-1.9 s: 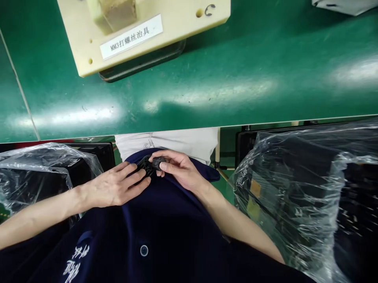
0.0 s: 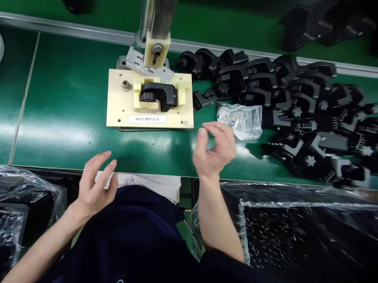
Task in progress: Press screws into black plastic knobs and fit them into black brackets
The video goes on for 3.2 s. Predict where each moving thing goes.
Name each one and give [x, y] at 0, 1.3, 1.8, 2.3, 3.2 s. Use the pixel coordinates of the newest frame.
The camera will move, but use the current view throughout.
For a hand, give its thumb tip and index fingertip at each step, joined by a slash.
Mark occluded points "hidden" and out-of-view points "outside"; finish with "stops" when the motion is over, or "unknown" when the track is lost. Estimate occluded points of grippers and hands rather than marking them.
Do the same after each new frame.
small metal fastener: hidden [148, 165] [140, 167] [143, 171] [145, 69]
left hand: [114, 172]/[120, 162] [141, 168]/[142, 161] [140, 166]/[135, 157] [142, 168]/[140, 159] [149, 64]/[139, 42]
right hand: [200, 126]/[196, 122] [152, 163]/[148, 169] [145, 168]/[138, 166] [146, 169]/[144, 175] [152, 68]/[145, 73]

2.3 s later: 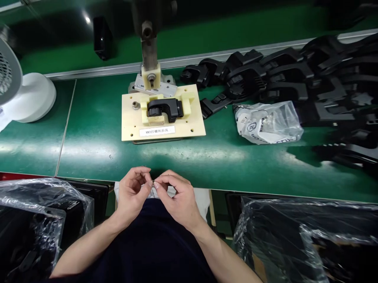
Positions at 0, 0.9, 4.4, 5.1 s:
black plastic bracket: [167, 107] [167, 107] [167, 107] [168, 95]
small metal fastener: [153, 182] [147, 93] hidden hidden
left hand: [153, 179]/[150, 170] [148, 89]/[140, 75] [103, 123]/[105, 117] [116, 157]/[121, 151]
right hand: [156, 180]/[154, 186] [153, 91]/[148, 95] [182, 114]/[190, 80] [170, 114]/[169, 85]

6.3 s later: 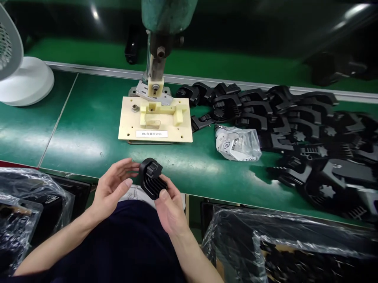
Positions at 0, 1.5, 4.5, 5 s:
black plastic bracket: [150, 179] [235, 167] hidden hidden
black plastic knob with screw: [154, 169] [247, 154] hidden hidden
left hand: [130, 178]/[130, 157] [104, 153]/[102, 144] unknown
right hand: [161, 190]/[154, 171] [263, 176]/[243, 169] [291, 261]/[293, 264] unknown

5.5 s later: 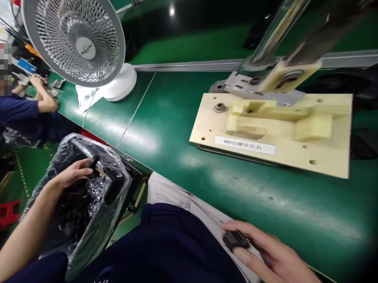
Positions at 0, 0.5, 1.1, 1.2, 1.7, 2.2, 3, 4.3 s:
black plastic bracket: [94, 165] [197, 225] [195, 224] [197, 226] [311, 162] [252, 123] [270, 129] [270, 129]
black plastic knob with screw: hidden [229, 273] [211, 231] [211, 232] [290, 163] [239, 127] [246, 129] [246, 129]
left hand: [97, 172]/[97, 167] [188, 224]/[196, 221] [190, 227]/[194, 218] [194, 236]/[196, 227] [201, 231]/[206, 228] [196, 215]/[203, 213] [186, 151]/[194, 148] [298, 236]/[283, 212]

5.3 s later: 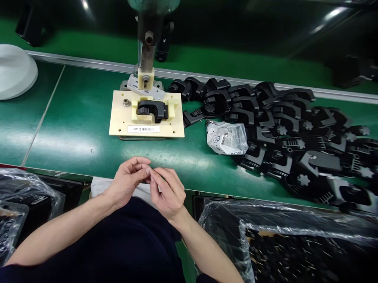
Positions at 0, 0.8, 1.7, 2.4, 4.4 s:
small metal fastener: [149, 170] [146, 167] hidden [140, 92] hidden
left hand: [155, 167]/[150, 161] [148, 165]/[143, 159] [141, 168]/[148, 161] [139, 91]/[133, 72] [143, 90]/[140, 59]
right hand: [154, 175]/[148, 172] [149, 170]/[144, 163] [146, 170]/[144, 176] [147, 91]/[142, 95] unknown

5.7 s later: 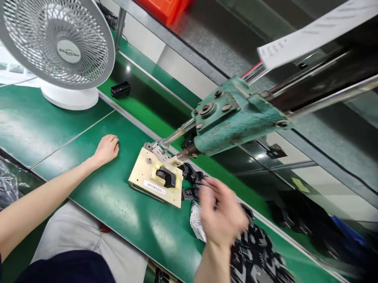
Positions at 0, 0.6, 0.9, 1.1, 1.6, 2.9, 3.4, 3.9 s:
black plastic bracket: [168, 177] [169, 213] [164, 237] [157, 240] [157, 246] [186, 228] [186, 228] hidden
black plastic knob with screw: [161, 174] [160, 215] [155, 235] hidden hidden hidden hidden hidden
small metal fastener: hidden [164, 205] [161, 227] [154, 230] [157, 238] hidden hidden hidden
left hand: [117, 145]/[120, 143] [130, 199]/[135, 183] [127, 206]/[134, 186] [135, 224]/[144, 199] [142, 237]/[149, 211] [131, 142]/[126, 130] [134, 137]/[129, 127] [128, 138]/[129, 131]

